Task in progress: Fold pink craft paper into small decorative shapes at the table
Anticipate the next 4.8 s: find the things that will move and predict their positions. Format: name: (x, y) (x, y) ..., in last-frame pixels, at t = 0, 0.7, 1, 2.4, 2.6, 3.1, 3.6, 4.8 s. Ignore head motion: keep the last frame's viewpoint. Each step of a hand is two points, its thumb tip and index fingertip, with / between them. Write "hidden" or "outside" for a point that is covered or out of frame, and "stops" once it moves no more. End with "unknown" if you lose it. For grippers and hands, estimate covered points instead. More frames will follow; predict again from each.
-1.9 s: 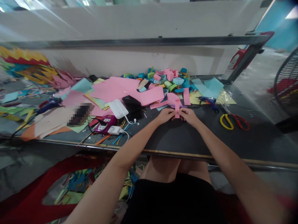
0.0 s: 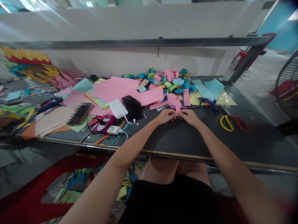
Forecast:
left hand: (179, 115)/(176, 118) (179, 115)/(175, 118) (179, 115)/(175, 118) (177, 111)/(173, 116) (178, 111)/(174, 116) (178, 112)/(175, 114) (178, 112)/(173, 116) (173, 114)/(177, 106)

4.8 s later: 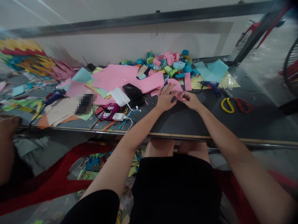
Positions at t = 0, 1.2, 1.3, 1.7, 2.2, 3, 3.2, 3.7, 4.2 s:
left hand: (174, 99)/(178, 91) (179, 100)/(180, 98) (178, 99)/(180, 99) (177, 94)/(171, 102) (176, 95)/(176, 98) (175, 95)/(176, 93) (174, 97)/(174, 91) (172, 100)/(177, 99) (171, 100)/(177, 100)
right hand: (180, 100)/(181, 100) (187, 89)/(190, 93) (186, 90)/(189, 92) (179, 94)/(182, 95) (184, 90)/(184, 93) (182, 99)/(174, 99) (182, 101)/(175, 101) (184, 101)/(181, 102) (184, 101)/(177, 97)

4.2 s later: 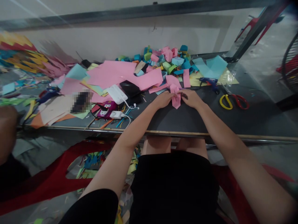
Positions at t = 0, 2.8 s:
left hand: (170, 97)/(175, 97) (170, 84)/(174, 86)
right hand: (182, 98)/(175, 94) (213, 111)/(215, 110)

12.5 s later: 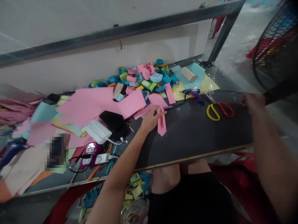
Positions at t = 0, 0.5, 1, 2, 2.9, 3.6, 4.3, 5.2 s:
folded pink paper piece: (161, 121) (168, 120) (170, 120) stops
left hand: (156, 115)/(163, 111) (160, 116)/(165, 115) (168, 119)/(168, 113) (168, 120)/(170, 111) (168, 119)/(170, 113) (168, 119)/(169, 116) (167, 119)/(167, 116) (164, 118)/(164, 116)
right hand: (245, 92)/(240, 100) (175, 117)/(167, 117) (175, 116)/(171, 118) (175, 116)/(170, 112) (175, 116)/(167, 111) (175, 115)/(168, 112) (175, 117)/(170, 119) (176, 117)/(170, 119)

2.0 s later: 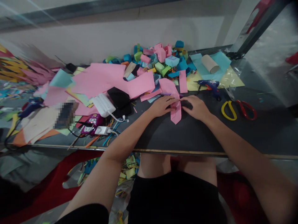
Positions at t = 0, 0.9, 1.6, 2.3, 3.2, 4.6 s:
left hand: (174, 109)/(178, 101) (174, 109)/(178, 103) (174, 109)/(176, 106) (174, 109)/(174, 106) (171, 107)/(171, 104) (171, 104)/(175, 106)
right hand: (183, 107)/(178, 101) (183, 106)/(175, 100) (184, 106)/(176, 101) (183, 108)/(176, 109) (184, 108)/(177, 109) (185, 104)/(179, 106)

